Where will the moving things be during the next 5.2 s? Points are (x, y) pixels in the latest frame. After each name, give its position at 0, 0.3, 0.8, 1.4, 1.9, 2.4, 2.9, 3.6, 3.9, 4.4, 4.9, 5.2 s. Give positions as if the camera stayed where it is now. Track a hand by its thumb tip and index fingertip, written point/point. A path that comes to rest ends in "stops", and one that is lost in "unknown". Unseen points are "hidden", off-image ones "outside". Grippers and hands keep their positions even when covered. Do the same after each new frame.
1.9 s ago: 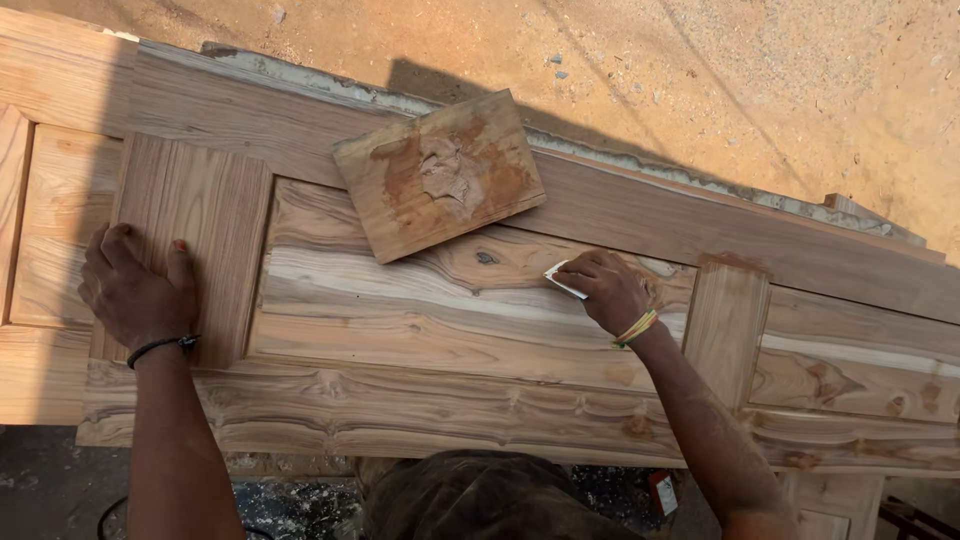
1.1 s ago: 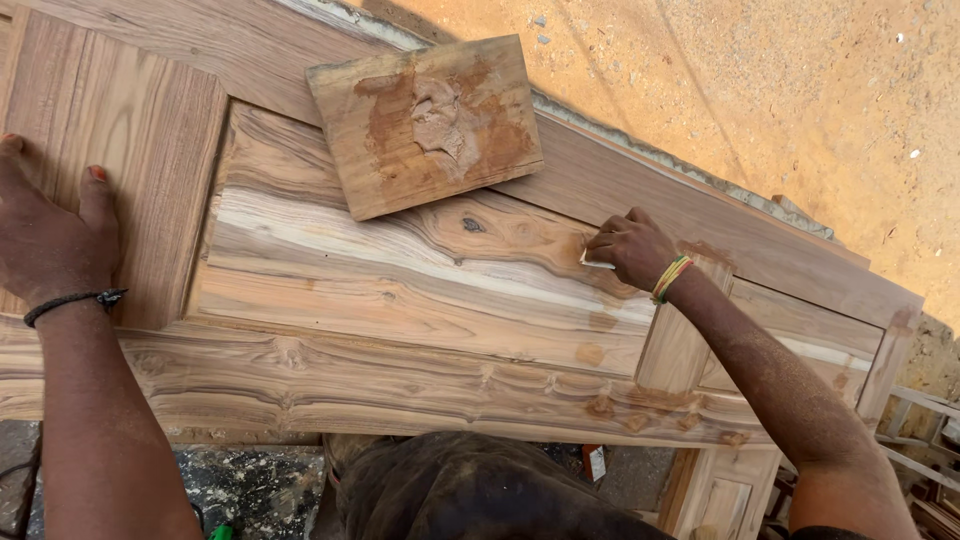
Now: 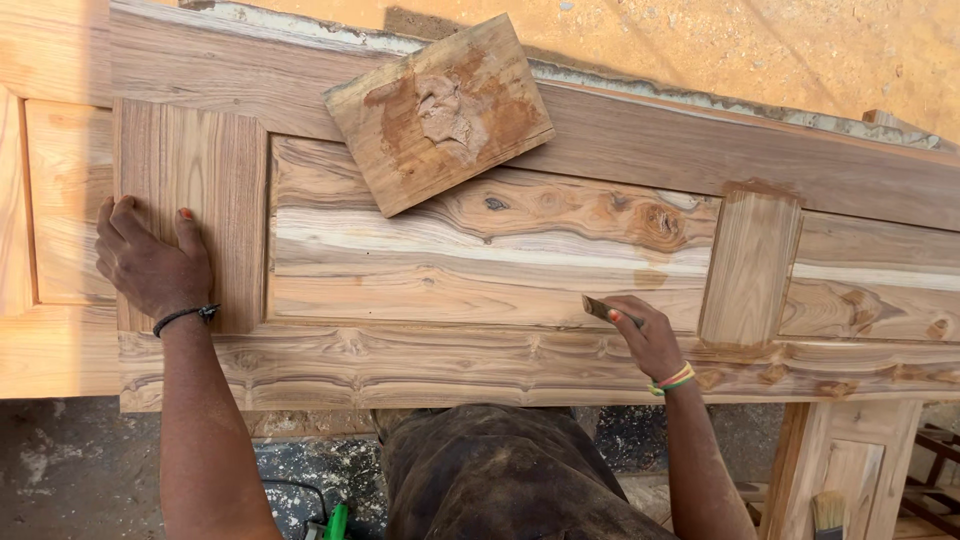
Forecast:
small putty scraper blade: (600, 309) (518, 226) (458, 219) (465, 216) (481, 248) (537, 187) (426, 206) (426, 226) (538, 208) (454, 244) (457, 224) (420, 211)
left hand: (183, 220)/(133, 208) (169, 217)/(108, 205) (172, 217)/(104, 200) (175, 216)/(107, 196) (179, 219)/(110, 197) (178, 221)/(107, 200) (179, 224)/(107, 201) (179, 226)/(106, 203) (181, 227)/(111, 205) (181, 229)/(110, 207) (184, 233)/(111, 210) (190, 237)/(118, 213)
right hand: (612, 307)/(607, 298) (519, 238)/(519, 216) (470, 227)/(451, 200) (472, 230)/(457, 202) (492, 269)/(479, 238) (533, 190)/(546, 192) (427, 212)/(433, 201) (432, 233)/(434, 224) (527, 214)/(534, 208) (455, 251)/(459, 239) (454, 233)/(460, 223) (426, 220)/(419, 202)

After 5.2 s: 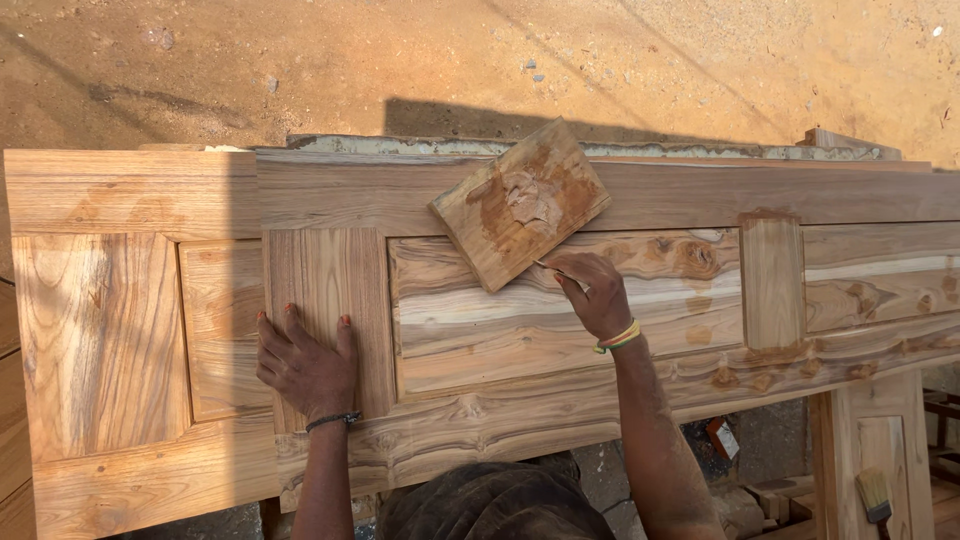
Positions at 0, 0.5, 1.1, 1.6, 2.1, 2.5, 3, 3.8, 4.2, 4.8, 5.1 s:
wooden board with putty: (521, 204) (521, 204) (521, 204) (521, 204) (521, 204) (521, 204) (521, 204) (507, 170) (535, 134) (546, 116) (546, 116)
small putty scraper blade: (554, 270) (560, 232) (648, 299) (631, 365) (572, 403) (633, 385) (653, 356) (673, 327) (662, 282) (620, 278) (590, 255)
right hand: (559, 276)/(553, 263) (571, 241)/(552, 229) (664, 304)/(647, 295) (639, 371)/(626, 354) (574, 415)/(571, 396) (633, 399)/(633, 379) (656, 370)/(655, 351) (674, 343)/(676, 328) (667, 291)/(666, 273) (626, 288)/(625, 271) (595, 270)/(595, 251)

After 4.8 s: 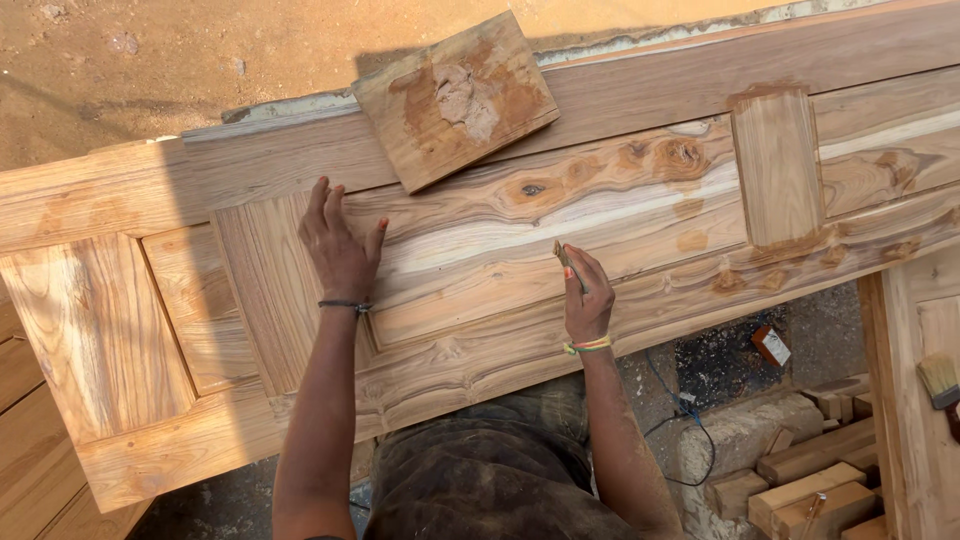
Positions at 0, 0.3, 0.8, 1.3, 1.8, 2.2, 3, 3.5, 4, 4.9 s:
small putty scraper blade: (564, 256) (537, 234) (538, 250) (524, 245) (549, 275) (539, 272) (485, 270) (417, 289) (451, 281) (482, 287)
left hand: (383, 218)/(337, 186) (211, 264)/(160, 259) (228, 285)/(202, 280) (236, 288)/(207, 282) (232, 280)/(205, 273) (230, 265)/(196, 260) (237, 257)/(198, 255) (241, 258)/(198, 254) (240, 258)/(200, 257) (241, 255)/(208, 254)
right hand: (571, 266)/(569, 247) (545, 248)/(542, 228) (545, 259)/(541, 244) (523, 254)/(524, 239) (552, 283)/(551, 268) (543, 285)/(543, 272) (487, 279)/(482, 262) (420, 297)/(421, 282) (461, 290)/(442, 275) (500, 287)/(476, 287)

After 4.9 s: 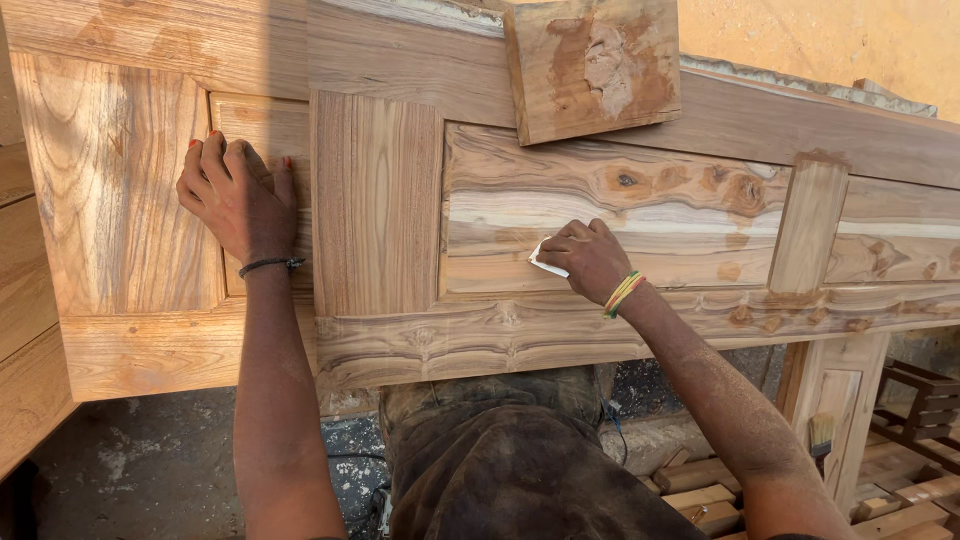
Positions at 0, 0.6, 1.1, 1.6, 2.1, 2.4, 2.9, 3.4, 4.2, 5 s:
wooden board with putty: (594, 66) (594, 66) (594, 66) (594, 66) (594, 66) (594, 66) (594, 66) (594, 66) (594, 66) (620, 30)
small putty scraper blade: (547, 260) (543, 294) (539, 302) (582, 275) (532, 280) (521, 262) (586, 315) (579, 320) (619, 275) (629, 252)
left hand: (281, 164)/(243, 151) (280, 160)/(240, 145) (279, 167)/(238, 151) (282, 160)/(240, 145) (283, 167)/(241, 150) (276, 165)/(232, 148) (241, 189)/(195, 176) outside (602, 251)/(598, 201) (551, 111)/(534, 33)
right hand: (567, 264)/(541, 259) (548, 297)/(539, 281) (553, 308)/(532, 296) (583, 276)/(581, 263) (526, 290)/(531, 280) (520, 272)/(522, 262) (587, 322)/(588, 307) (580, 326)/(582, 312) (619, 276)/(620, 264) (629, 251)/(627, 243)

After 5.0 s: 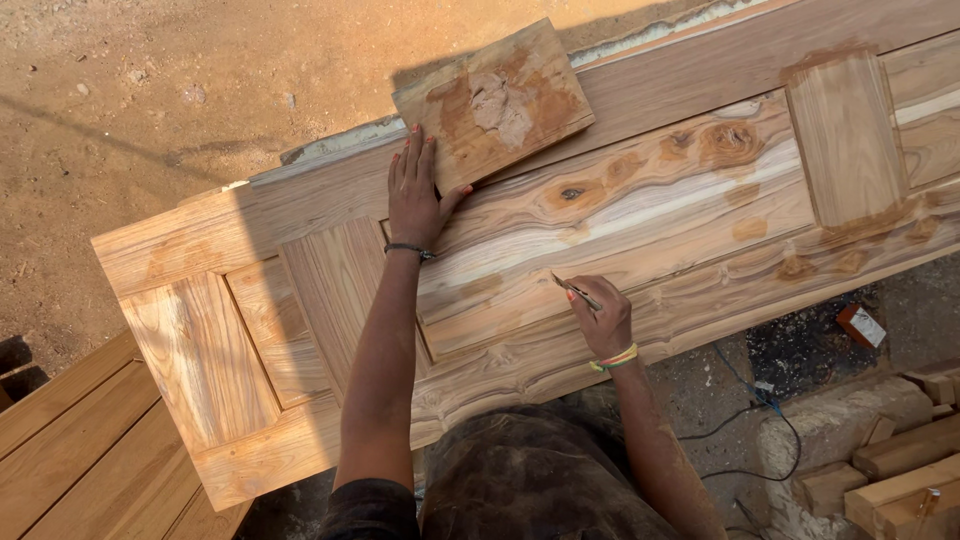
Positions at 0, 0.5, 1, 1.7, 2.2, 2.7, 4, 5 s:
wooden board with putty: (494, 105) (493, 123) (508, 132) (473, 166) stops
small putty scraper blade: (573, 291) (627, 296) (704, 322) (618, 354) (644, 342) (581, 353) (661, 346) (590, 312)
left hand: (470, 187)/(428, 137) (379, 156)/(338, 132) (428, 128)/(416, 116) (421, 248)/(399, 231) (376, 283)/(349, 273) (370, 283)/(346, 273) (368, 280)/(347, 276) (387, 290)/(362, 279)
right hand: (570, 291)/(572, 282) (639, 293)/(628, 286) (712, 323)/(705, 317) (613, 357)/(614, 339) (641, 342)/(644, 332) (578, 363)/(575, 350) (664, 350)/(654, 327) (594, 321)/(584, 304)

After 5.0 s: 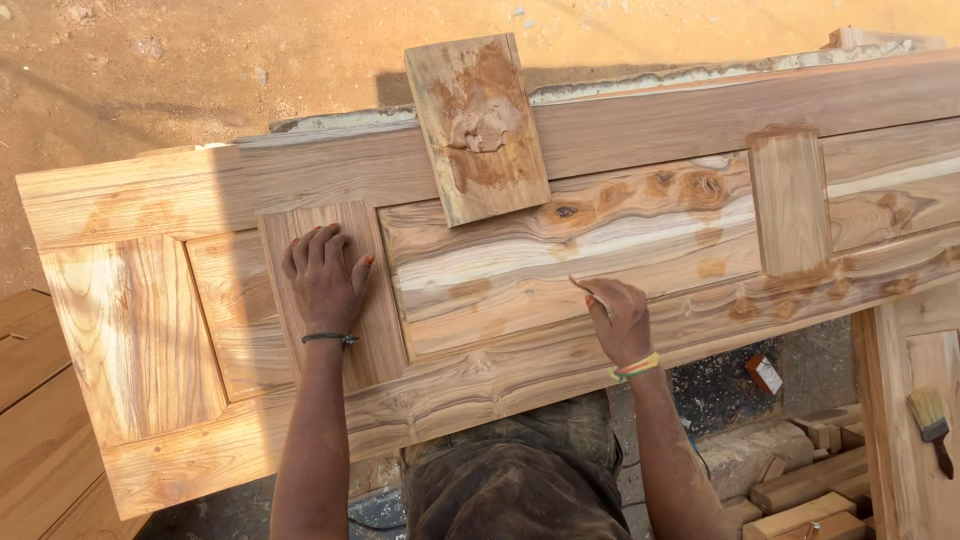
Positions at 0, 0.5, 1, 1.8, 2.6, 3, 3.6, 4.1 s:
wooden board with putty: (477, 129) (477, 129) (477, 129) (498, 115) (483, 213) stops
small putty scraper blade: (586, 289) (529, 161) (536, 168) (565, 186) (654, 321) (768, 293) (743, 296) (752, 272)
left hand: (372, 254)/(345, 239) (385, 259)/(357, 246) (385, 257)/(356, 245) (490, 212)/(442, 173) (437, 315)/(396, 278) (438, 300)/(381, 291) (443, 304)/(413, 303) (440, 288)/(418, 290)
right hand: (590, 299)/(581, 282) (538, 171)/(520, 157) (551, 170)/(530, 162) (584, 182)/(572, 171) (655, 320)/(650, 308) (769, 305)/(770, 290) (745, 304)/(741, 286) (752, 274)/(751, 263)

